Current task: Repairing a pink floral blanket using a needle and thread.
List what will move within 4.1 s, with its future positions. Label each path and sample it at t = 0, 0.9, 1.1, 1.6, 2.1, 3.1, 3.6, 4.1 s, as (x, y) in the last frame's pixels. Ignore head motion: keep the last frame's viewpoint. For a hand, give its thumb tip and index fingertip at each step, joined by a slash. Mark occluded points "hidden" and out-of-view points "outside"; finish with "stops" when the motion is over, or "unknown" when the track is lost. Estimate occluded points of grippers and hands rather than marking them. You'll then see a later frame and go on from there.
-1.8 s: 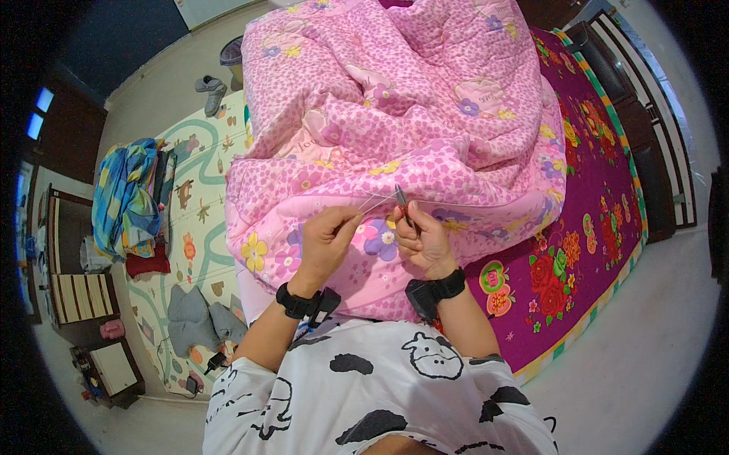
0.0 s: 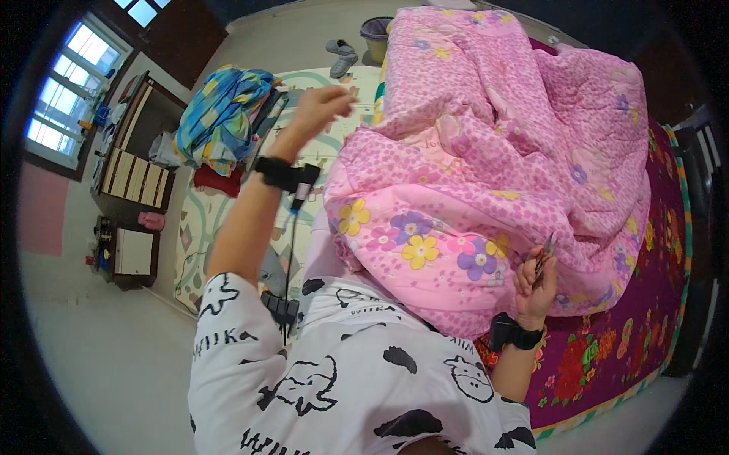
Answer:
pink floral quilt: (490, 171) (516, 192) (515, 190) (512, 188) (512, 189) (514, 192) (519, 190) (505, 196)
red-handled thread snips: (543, 257) (532, 269) (527, 256) (526, 253) (529, 254) (549, 266) (569, 302) (539, 275)
left hand: (349, 101)/(352, 103) (512, 237)/(536, 203) (504, 232)/(527, 193) (503, 233)/(523, 197) (502, 236)/(523, 200) (496, 231)/(511, 220) (487, 231)/(504, 221) (432, 257)/(453, 251)
right hand: (555, 258)/(535, 252) (542, 277)/(533, 274) (522, 261)/(529, 257) (522, 259)/(528, 256) (523, 259)/(532, 255) (546, 271)/(553, 269) (561, 303)/(568, 295) (540, 285)/(545, 283)

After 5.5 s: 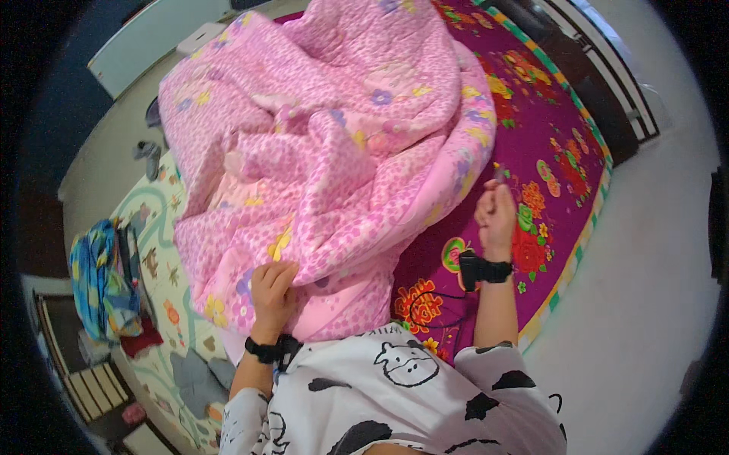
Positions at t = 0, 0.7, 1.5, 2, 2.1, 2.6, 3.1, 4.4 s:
pink floral quilt: (325, 159) (322, 131) (349, 150) (343, 132) (333, 129) (316, 126) (354, 130) (369, 164)
red-handled thread snips: (498, 176) (507, 232) (512, 285) (486, 151) (473, 149) hidden hidden (558, 220)
left hand: (290, 285)/(296, 267) (286, 276)/(290, 264) (249, 238)/(248, 218) (258, 245)/(256, 227) (260, 249)/(257, 233) (275, 246)/(272, 235) (267, 232)/(267, 220) (149, 222)/(144, 214)
right hand: (503, 186)/(490, 186) (459, 153)/(473, 162) (498, 283)/(492, 287) (472, 149)/(478, 155) (460, 147)/(466, 155) (454, 138)/(457, 144) (572, 111)/(570, 114) (547, 222)/(542, 223)

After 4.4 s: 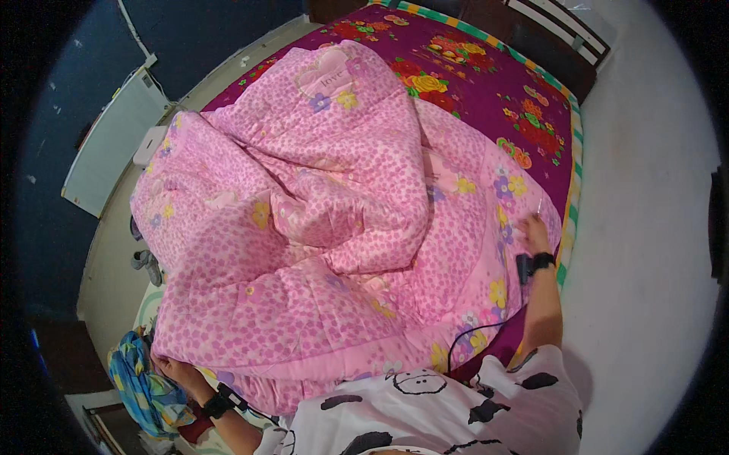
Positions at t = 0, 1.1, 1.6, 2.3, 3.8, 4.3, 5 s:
pink floral quilt: (330, 233) (311, 242) (308, 254) (308, 255) (282, 277) stops
red-handled thread snips: (538, 212) (471, 234) (459, 260) (527, 221) (305, 313) (303, 325) (324, 331)
left hand: (165, 344)/(159, 338) (178, 348)/(168, 339) (223, 358)/(219, 341) (265, 348)/(259, 333) (283, 373)/(279, 365) (260, 346)/(251, 325) (283, 369)/(276, 356)
right hand: (527, 219)/(523, 220) (464, 236)/(467, 226) (463, 264)/(465, 256) (521, 226)/(527, 225) (313, 316)/(308, 306) (312, 325)/(306, 316) (325, 338)/(324, 326)

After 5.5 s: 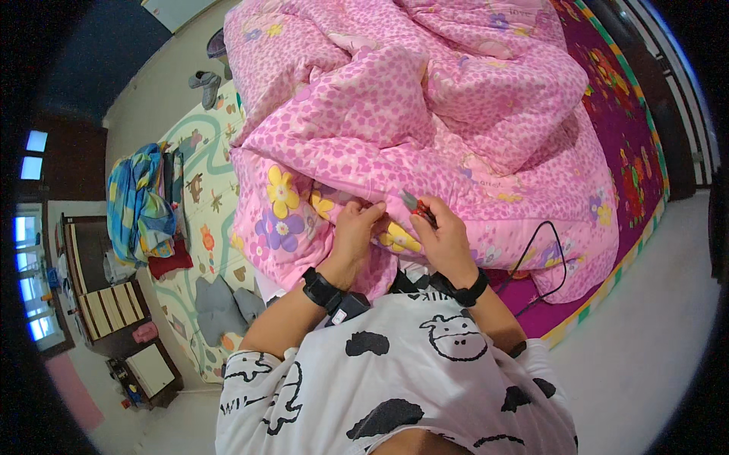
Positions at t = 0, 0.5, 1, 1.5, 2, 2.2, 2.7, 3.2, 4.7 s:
pink floral quilt: (416, 131) (413, 135) (413, 129) (416, 132) (422, 137) (422, 130) (433, 117) (430, 120) (437, 127)
red-handled thread snips: (417, 207) (410, 228) (455, 203) (421, 243) (404, 253) (400, 250) (444, 199) (443, 192) (465, 201)
left hand: (382, 200)/(381, 196) (370, 264)/(381, 269) (377, 240)/(388, 232) (254, 136)/(283, 117) (371, 201)/(387, 211) (388, 194)/(392, 192) (411, 179)/(416, 177) (408, 183)/(411, 178) (430, 198)/(431, 195)
right hand: (416, 218)/(420, 204) (412, 238)/(419, 216) (447, 203)/(453, 184) (424, 238)/(423, 223) (417, 245)/(412, 230) (414, 246)/(412, 231) (443, 211)/(452, 196) (439, 204)/(447, 192) (466, 212)/(474, 207)

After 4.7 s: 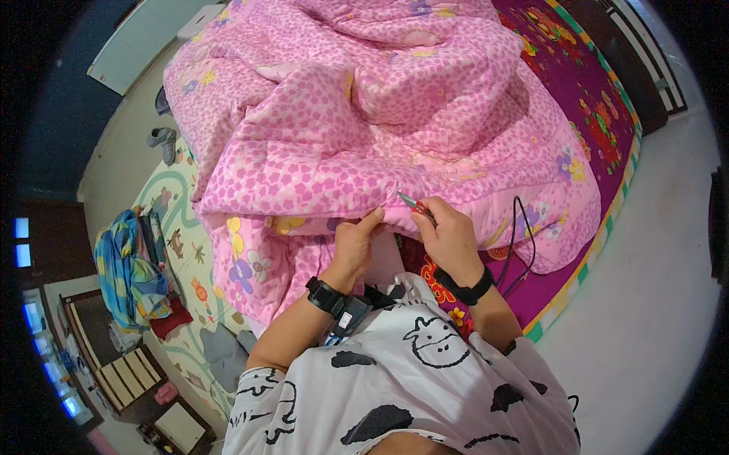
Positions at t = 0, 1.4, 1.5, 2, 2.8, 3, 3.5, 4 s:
red-handled thread snips: (413, 205) (525, 186) (460, 204) (407, 214) (379, 207) (380, 199) (436, 197) (484, 196)
left hand: (380, 210)/(382, 205) (300, 186)/(289, 168) (271, 199)/(260, 181) (339, 214)/(345, 205) (346, 216)/(347, 203) (348, 217)/(344, 200) (344, 218)/(341, 203) (379, 221)/(373, 206)
right hand: (417, 216)/(425, 209) (525, 186)/(521, 178) (456, 208)/(456, 195) (406, 227)/(409, 216) (381, 214)/(388, 208) (379, 208)/(386, 204) (553, 103)/(546, 106) (483, 199)/(483, 191)

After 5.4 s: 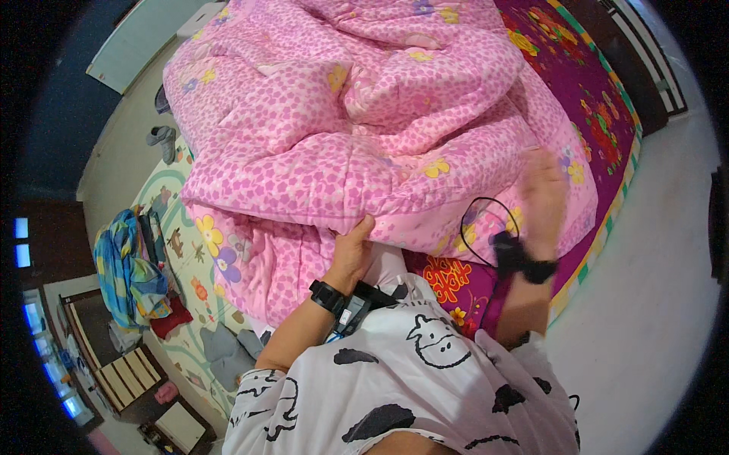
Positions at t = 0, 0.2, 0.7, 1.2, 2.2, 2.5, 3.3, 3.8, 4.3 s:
pink floral quilt: (364, 136) (371, 135) (382, 127) (376, 132) (380, 127) (376, 130) (389, 128) stops
red-handled thread snips: hidden (650, 177) (484, 208) (423, 202) (407, 178) (424, 181) (466, 188) (424, 193) (429, 181)
left hand: (365, 216)/(373, 207) (373, 213)/(377, 200) (277, 184)/(285, 172) (356, 204)/(356, 193) (364, 206)/(367, 194) (357, 207)/(361, 196) (335, 196)/(329, 183) (383, 217)/(378, 205) (383, 218)/(378, 204)
right hand: (530, 161)/(524, 160) (645, 181)/(635, 178) (482, 213)/(480, 203) (421, 213)/(421, 207) (410, 186)/(411, 184) (603, 157)/(592, 154) (466, 200)/(465, 191) (425, 203)/(432, 199) (427, 191)/(433, 194)

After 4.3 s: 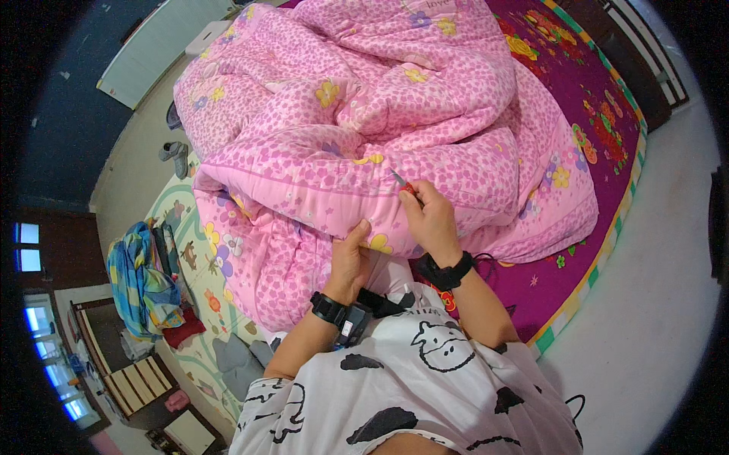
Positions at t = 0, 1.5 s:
red-handled thread snips: (406, 185) (440, 203)
left hand: (366, 223)/(363, 211) (386, 228)/(391, 223)
right hand: (403, 195)/(411, 197) (437, 209)/(444, 209)

